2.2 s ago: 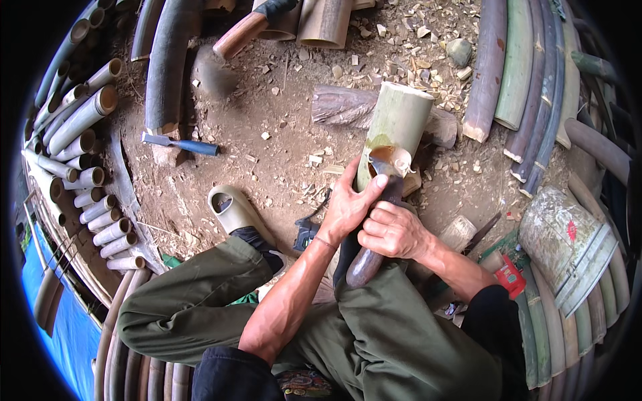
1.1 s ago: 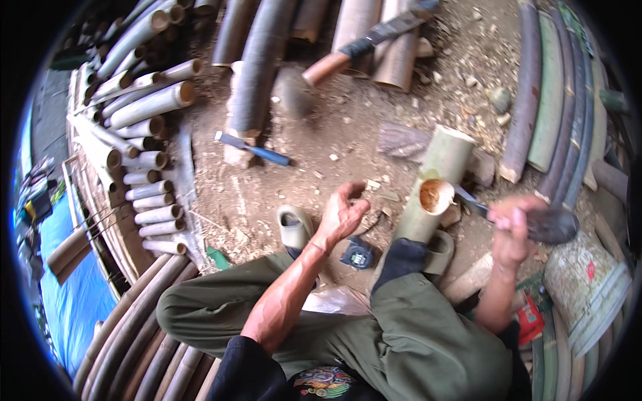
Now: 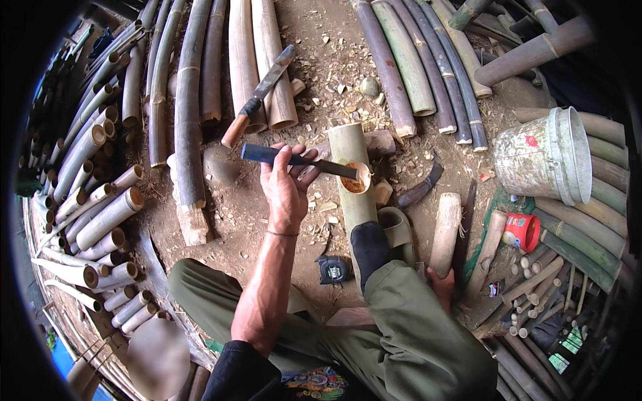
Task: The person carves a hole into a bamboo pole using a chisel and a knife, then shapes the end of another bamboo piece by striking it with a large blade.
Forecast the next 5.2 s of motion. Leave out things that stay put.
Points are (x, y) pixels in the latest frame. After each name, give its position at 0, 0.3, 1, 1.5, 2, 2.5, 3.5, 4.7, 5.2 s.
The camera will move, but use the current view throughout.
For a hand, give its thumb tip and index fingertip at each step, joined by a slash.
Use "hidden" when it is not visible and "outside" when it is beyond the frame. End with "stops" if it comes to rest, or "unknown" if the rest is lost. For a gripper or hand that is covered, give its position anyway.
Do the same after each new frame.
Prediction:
blue-handled chisel: (298, 160) (304, 174) (321, 167) (334, 163) (320, 184) (332, 199) hidden (337, 164) (356, 151)
wooden club mallet: (445, 237) (490, 213) (349, 156) (357, 132) (359, 100) (411, 118) (368, 165) (342, 103) (366, 142)
left hand: (285, 148)/(283, 145) (291, 162)/(292, 164) (328, 162)/(326, 154) (339, 149)/(345, 146) (322, 176)/(317, 173) (336, 198)/(330, 193) (334, 184)/(329, 175) (350, 151)/(348, 156) (379, 160)/(374, 153)
right hand: (428, 269)/(446, 264) (472, 260)/(478, 230) (444, 168)/(392, 126) (415, 151)/(359, 103) (430, 196)/(456, 98) (438, 201)/(465, 110) (383, 154)/(329, 162) (422, 192)/(434, 82) (421, 196)/(406, 123)

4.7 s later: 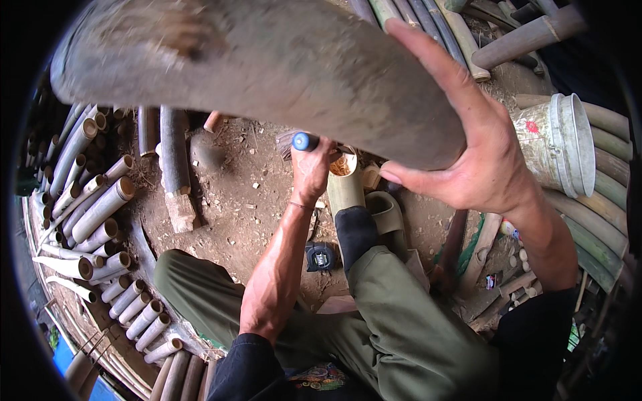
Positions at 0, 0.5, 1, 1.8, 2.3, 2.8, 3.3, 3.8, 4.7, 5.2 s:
blue-handled chisel: (316, 145) (337, 130) (358, 115) (380, 134) (353, 138) (364, 132) (375, 125) (378, 135) (368, 164) (360, 184)
wooden club mallet: (301, 75) (351, 110) (483, 149) (477, 140) (545, 122) (486, 148) (528, 130) (531, 140) (506, 163) (468, 178)
left hand: (331, 132)/(330, 137) (364, 141)/(360, 134) (362, 127)/(352, 110) (373, 147)/(379, 124) (354, 146)/(358, 128) (319, 153)/(322, 136) (371, 143)/(375, 118) (372, 149)/(375, 128) (258, 182)/(264, 166) (351, 203)/(364, 190)
right hand: (396, 170)/(394, 38) (404, 178)/(382, 96) (456, 227)/(482, 178) (428, 202)/(452, 150) (446, 195)/(498, 135) (404, 188)/(413, 118) (455, 185)/(493, 136) (459, 197)/(497, 149) (349, 199)/(359, 104) (437, 213)/(471, 199)

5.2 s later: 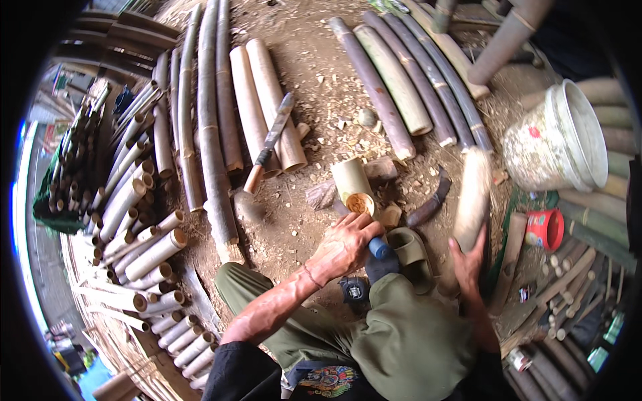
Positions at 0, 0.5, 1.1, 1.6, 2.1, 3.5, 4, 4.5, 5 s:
blue-handled chisel: (365, 233) (303, 221) stops
wooden club mallet: (471, 206) (477, 237) (471, 243) stops
long dark bamboo pole: (209, 130) (209, 130) (229, 107) (293, 116) (361, 45) (386, 303) (384, 266) (458, 273) (480, 94)
left hand: (367, 244)/(377, 233) (268, 208)/(262, 189) (307, 221)/(303, 209) (351, 164)/(365, 166) (353, 118)/(315, 66) (434, 312)/(429, 240) (412, 298)/(408, 207) (412, 300)/(417, 203) (411, 356)/(223, 254)
right hand: (452, 241)/(484, 222) (464, 260)/(486, 253) (339, 215)/(342, 197) (456, 314)/(461, 285) (417, 288)/(419, 253) unknown

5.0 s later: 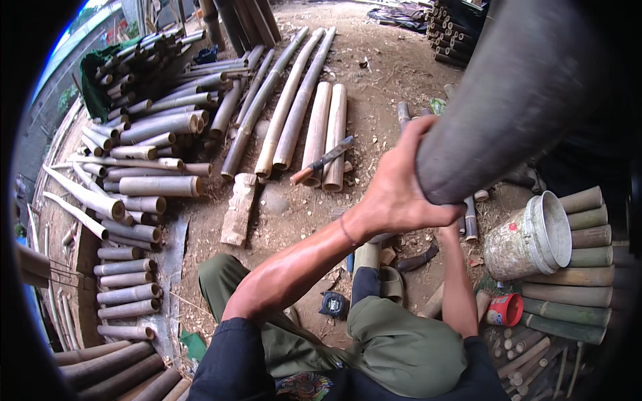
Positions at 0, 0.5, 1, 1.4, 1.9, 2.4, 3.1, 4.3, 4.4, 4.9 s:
short curved knife with dark handle: (418, 260) (419, 256) (384, 263) (445, 230) (410, 279) (383, 272) hidden (409, 284) (409, 286) (403, 300)
long dark bamboo pole: (471, 150) (232, 172) (215, 198) (209, 198) (356, 137) (469, 200) (478, 164) (278, 113) (280, 112) (286, 119)
left hand: (451, 205)/(430, 119) (283, 188)/(254, 118) (231, 212)/(221, 128) (219, 214)/(213, 130) (402, 198)/(376, 126) (440, 231)/(433, 176) (449, 215)/(411, 136) (251, 196)/(233, 186) (252, 191)/(238, 182) (385, 287)/(376, 274)
right hand: (432, 216)/(448, 217) (410, 249)/(418, 250) (380, 273)/(376, 261) (436, 236)/(438, 226) (401, 268)/(421, 250) (489, 194)/(489, 147) (531, 36)/(464, 10) (398, 247)/(412, 238) (400, 259)/(415, 250) (401, 267)/(399, 272)

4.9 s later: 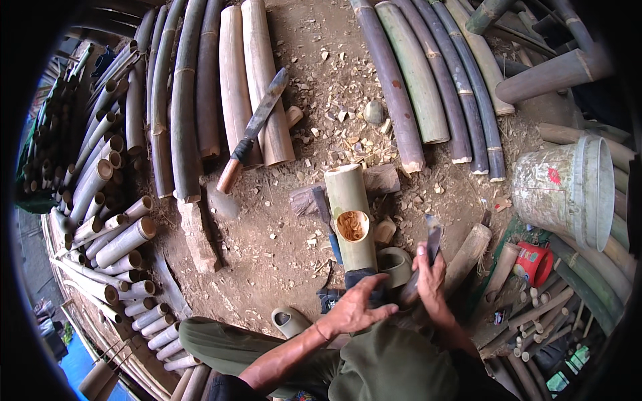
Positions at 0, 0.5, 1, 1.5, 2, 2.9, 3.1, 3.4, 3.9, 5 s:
short curved knife with dark handle: (426, 259) (324, 265) (348, 242) (341, 267) (378, 274) (383, 257) (374, 260) (363, 265) (370, 258) (458, 239)
left hand: (392, 310)/(382, 276) (312, 280)/(302, 267) (324, 225)/(319, 222) (313, 267)/(316, 256) (378, 305)/(361, 283) (377, 245)/(394, 242) (370, 248)/(386, 254) (358, 246)/(358, 268) (367, 239)/(368, 259) (350, 250)/(341, 246)
right hand: (418, 248)/(417, 246) (325, 240)/(320, 254) (366, 218)/(349, 217) (356, 244)/(339, 252) (369, 258)/(371, 265) (397, 269)/(392, 250) (388, 278)/(383, 254) (361, 283)/(364, 258) (372, 273)/(375, 246) (442, 248)/(450, 231)

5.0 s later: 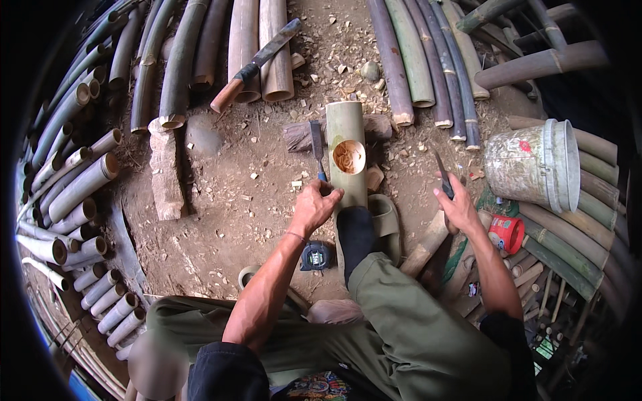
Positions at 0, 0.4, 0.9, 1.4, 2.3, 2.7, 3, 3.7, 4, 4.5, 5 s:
green bamboo section with carved holes: (349, 188) (351, 191) (338, 186) (324, 186) (338, 180) (344, 174) (340, 178) (346, 180) (344, 179) (347, 185) (347, 185)
short curved knife with dark handle: (446, 184) (443, 195) (430, 183) stops
blue-handled chisel: (320, 165) (321, 156) (321, 156) (301, 149) (411, 184) stops
wooden club mallet: (425, 246) (425, 246) (425, 246) (425, 246) (425, 246) (425, 246) (425, 246) (443, 224) (444, 224) (436, 229) (463, 219)
machete with wooden handle: (257, 63) (257, 63) (257, 63) (257, 63) (257, 63) (257, 63) (257, 63) (257, 63) (257, 63) (257, 63) (308, 55)
short brown log: (337, 131) (337, 131) (337, 131) (337, 131) (337, 131) (328, 133) (323, 154) (343, 158) stops
small bamboo offcut: (374, 177) (374, 177) (374, 177) (557, 164) hidden hidden hidden hidden hidden hidden hidden
left hand: (341, 190)/(327, 192) (370, 188)/(327, 184) (352, 196)/(319, 179) (310, 169)/(305, 166) (359, 190)/(325, 172) (361, 182)/(335, 168) (357, 191)/(338, 180) (359, 177)/(334, 173) (356, 170)/(329, 164) (326, 139)/(298, 137) (287, 103)/(271, 100)
right hand: (432, 192)/(437, 179) (427, 192)/(453, 181) (382, 184)/(388, 164) (539, 164)/(549, 169) (404, 192)/(422, 171) (371, 144)/(361, 114) (372, 161)/(360, 140) (415, 242)/(440, 237) (414, 239)/(440, 234) (421, 243)/(448, 233) (346, 143)/(354, 121)

